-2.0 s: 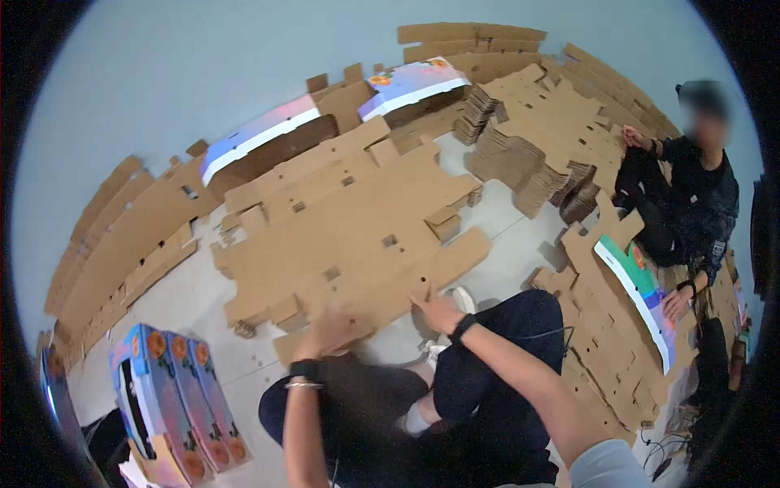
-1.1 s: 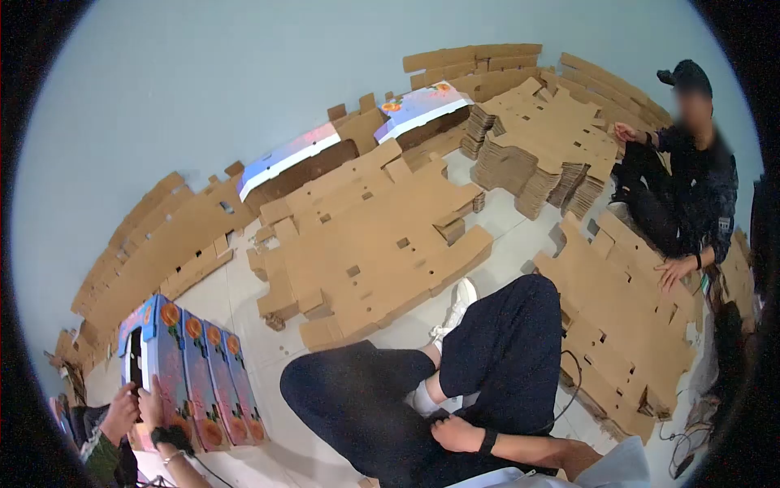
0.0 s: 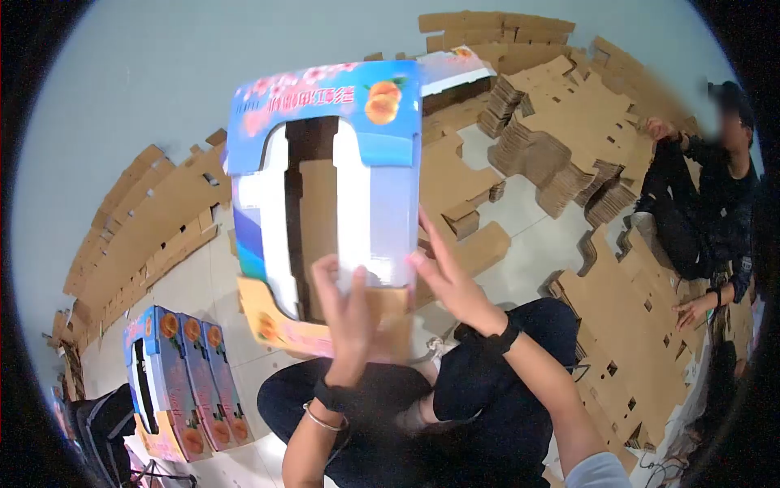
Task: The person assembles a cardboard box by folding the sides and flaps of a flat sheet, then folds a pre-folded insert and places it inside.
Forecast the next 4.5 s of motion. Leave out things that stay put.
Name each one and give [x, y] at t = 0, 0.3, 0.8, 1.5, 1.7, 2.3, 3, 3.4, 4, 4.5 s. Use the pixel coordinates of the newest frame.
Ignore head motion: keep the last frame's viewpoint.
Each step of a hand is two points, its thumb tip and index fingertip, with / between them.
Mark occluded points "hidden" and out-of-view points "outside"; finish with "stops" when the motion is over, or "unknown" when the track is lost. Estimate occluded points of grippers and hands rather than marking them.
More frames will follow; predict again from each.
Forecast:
blue peach-print cardboard box: [327, 207] [385, 240] [366, 247] [364, 263] [362, 259] [366, 252] [356, 238] [355, 249] [354, 200] [334, 237]
left hand: [359, 271]/[345, 260] [367, 299]/[368, 286] [352, 293]/[343, 308] [325, 263]/[311, 252] [321, 253]/[308, 247] [311, 251]/[313, 255] [338, 259]/[329, 231] [289, 295]/[271, 261] [177, 339]/[147, 319] [287, 357]/[277, 344]
right hand: [412, 255]/[421, 210] [435, 264]/[430, 240] [421, 258]/[427, 262] [394, 219]/[399, 216] [391, 213]/[401, 215] [402, 204]/[413, 211] [375, 228]/[365, 198] [463, 232]/[472, 236] [504, 220]/[497, 227] [381, 310]/[378, 310]

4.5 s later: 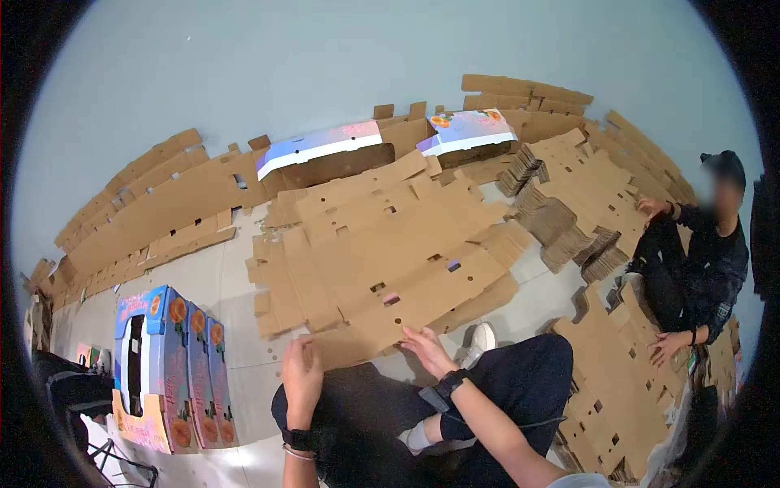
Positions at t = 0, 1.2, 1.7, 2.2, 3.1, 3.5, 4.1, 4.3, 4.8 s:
left hand: [318, 359]/[310, 346] [365, 322]/[355, 318] [368, 331]/[360, 322] [386, 340]/[382, 326] [399, 343]/[393, 330] [388, 337]/[379, 320] [388, 342]/[381, 332] [390, 345]/[375, 323] [154, 359]/[140, 360]
right hand: [407, 330]/[402, 331] [499, 310]/[487, 280] [504, 307]/[490, 277] [497, 306]/[485, 279] [422, 323]/[408, 308] [437, 332]/[427, 295] [442, 320]/[438, 301] [438, 321]/[437, 302] [428, 375]/[426, 369]

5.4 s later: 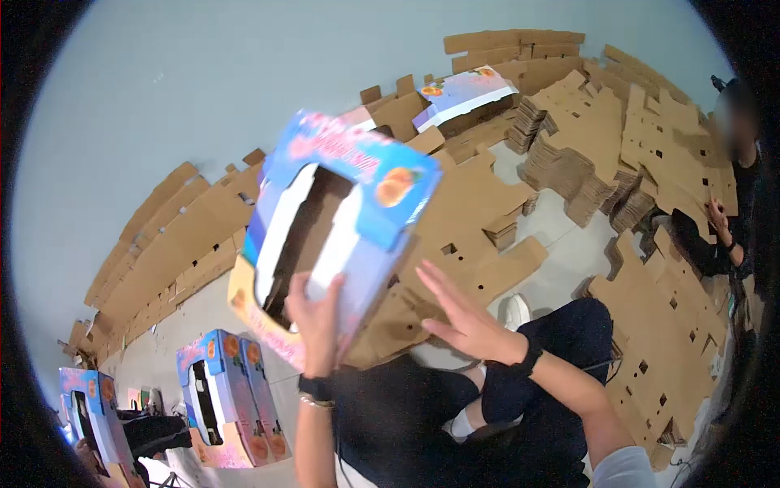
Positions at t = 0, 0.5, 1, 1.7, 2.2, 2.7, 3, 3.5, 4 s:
blue peach-print cardboard box: [327, 238] [402, 256] [427, 278] [446, 283] [443, 283] [449, 280] [446, 277] [452, 272] [447, 269]
left hand: [332, 280]/[316, 282] [447, 258]/[435, 248] [391, 305]/[383, 301] [405, 307]/[403, 312] [406, 309]/[402, 312] [413, 307]/[407, 316] [415, 304]/[409, 314] [414, 299]/[410, 308] [411, 291]/[407, 304]
right hand: [425, 325]/[417, 276] [485, 266]/[475, 243] [470, 277]/[478, 283] [480, 238]/[483, 233] [484, 226]/[491, 243] [497, 219]/[499, 214] [451, 249]/[433, 236] [390, 256]/[392, 253] [428, 284]/[415, 272]

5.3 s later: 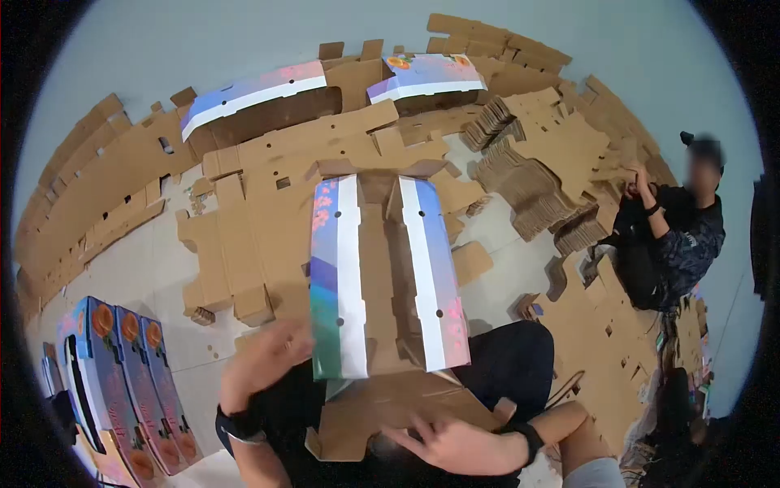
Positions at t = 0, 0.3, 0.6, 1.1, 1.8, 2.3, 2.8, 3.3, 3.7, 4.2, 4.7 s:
blue peach-print cardboard box: [388, 287] [378, 300] [385, 292] [385, 293] [399, 255] [371, 224] [369, 233] [350, 152] [321, 232] [306, 239] [327, 228]
left hand: [307, 343]/[305, 322] [290, 339]/[282, 322] [287, 339]/[278, 324] [324, 343]/[316, 309] [200, 313]/[197, 284] [264, 320]/[261, 289] [384, 348]/[386, 317] [439, 406]/[456, 402] [415, 401]/[420, 381] [414, 396]/[418, 381] [411, 398]/[410, 385]
right hand: [425, 441]/[392, 423] [438, 336]/[439, 315] [412, 292]/[433, 254] [413, 298]/[432, 248] [514, 248]/[510, 249] [465, 255]/[456, 258] [479, 276]/[470, 271] [464, 106]/[444, 95] [356, 307]/[354, 303] [343, 344]/[337, 356] [459, 252]/[468, 258]

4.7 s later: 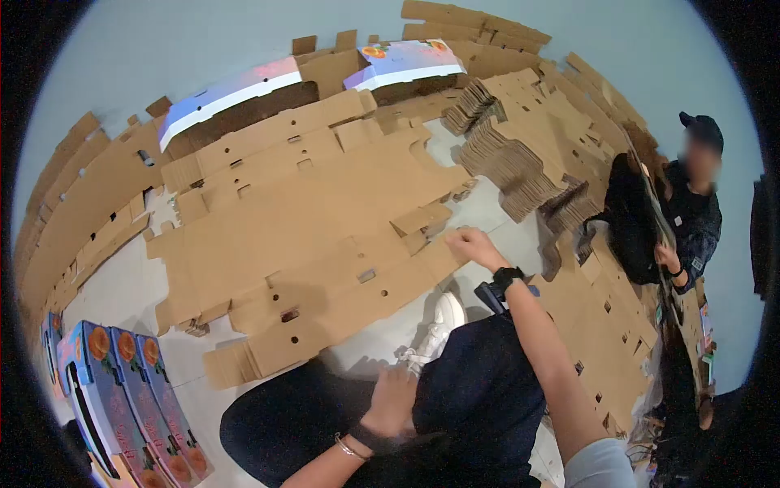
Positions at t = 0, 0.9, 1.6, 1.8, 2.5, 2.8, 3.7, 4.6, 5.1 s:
blue peach-print cardboard box: [311, 226] [313, 230] [319, 222] [317, 220] [319, 222] [320, 222] [319, 222] [250, 228] [250, 228]
blue peach-print cardboard box: [51, 344] [51, 344] [51, 344] [51, 344] [51, 344] [51, 344] [51, 344] [51, 344] [85, 371]
left hand: [412, 392]/[409, 379] [393, 362]/[400, 325] [345, 342]/[331, 298] [341, 340]/[332, 303] [337, 327]/[323, 304] [341, 331]/[324, 308] [338, 330]/[326, 307] [109, 347]/[87, 326] unknown
right hand: [448, 239]/[458, 244] [463, 236]/[475, 242] [467, 230]/[478, 228] [443, 244]/[450, 227] [405, 280]/[401, 273] [400, 284]/[401, 278] [426, 258]/[434, 245] [434, 452]/[421, 434] [404, 473]/[400, 461]

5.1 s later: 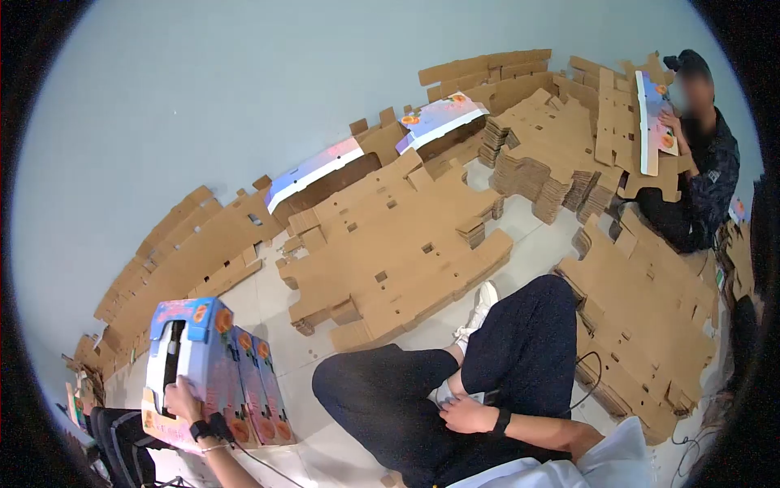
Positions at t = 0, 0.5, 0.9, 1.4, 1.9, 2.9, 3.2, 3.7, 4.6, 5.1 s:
blue peach-print cardboard box: [189, 372] [329, 223] [415, 257] [399, 265] [403, 270] [409, 272] [413, 270] [405, 267] [442, 252] [460, 265]
left hand: [181, 377]/[180, 387] [314, 244]/[304, 250] [431, 258]/[421, 245] [383, 285]/[376, 278] [375, 278]/[372, 291] [377, 283]/[365, 291] [384, 283]/[372, 293] [383, 282]/[371, 293] [345, 271]/[345, 267] [331, 269]/[345, 289]
right hand: [449, 425]/[448, 415] [425, 304]/[419, 277] [455, 246]/[453, 241] [436, 266]/[438, 267] [441, 263]/[449, 270] [430, 213]/[430, 190] [392, 257]/[384, 249] [368, 250]/[353, 241] [451, 233]/[461, 235] [521, 243]/[523, 241]

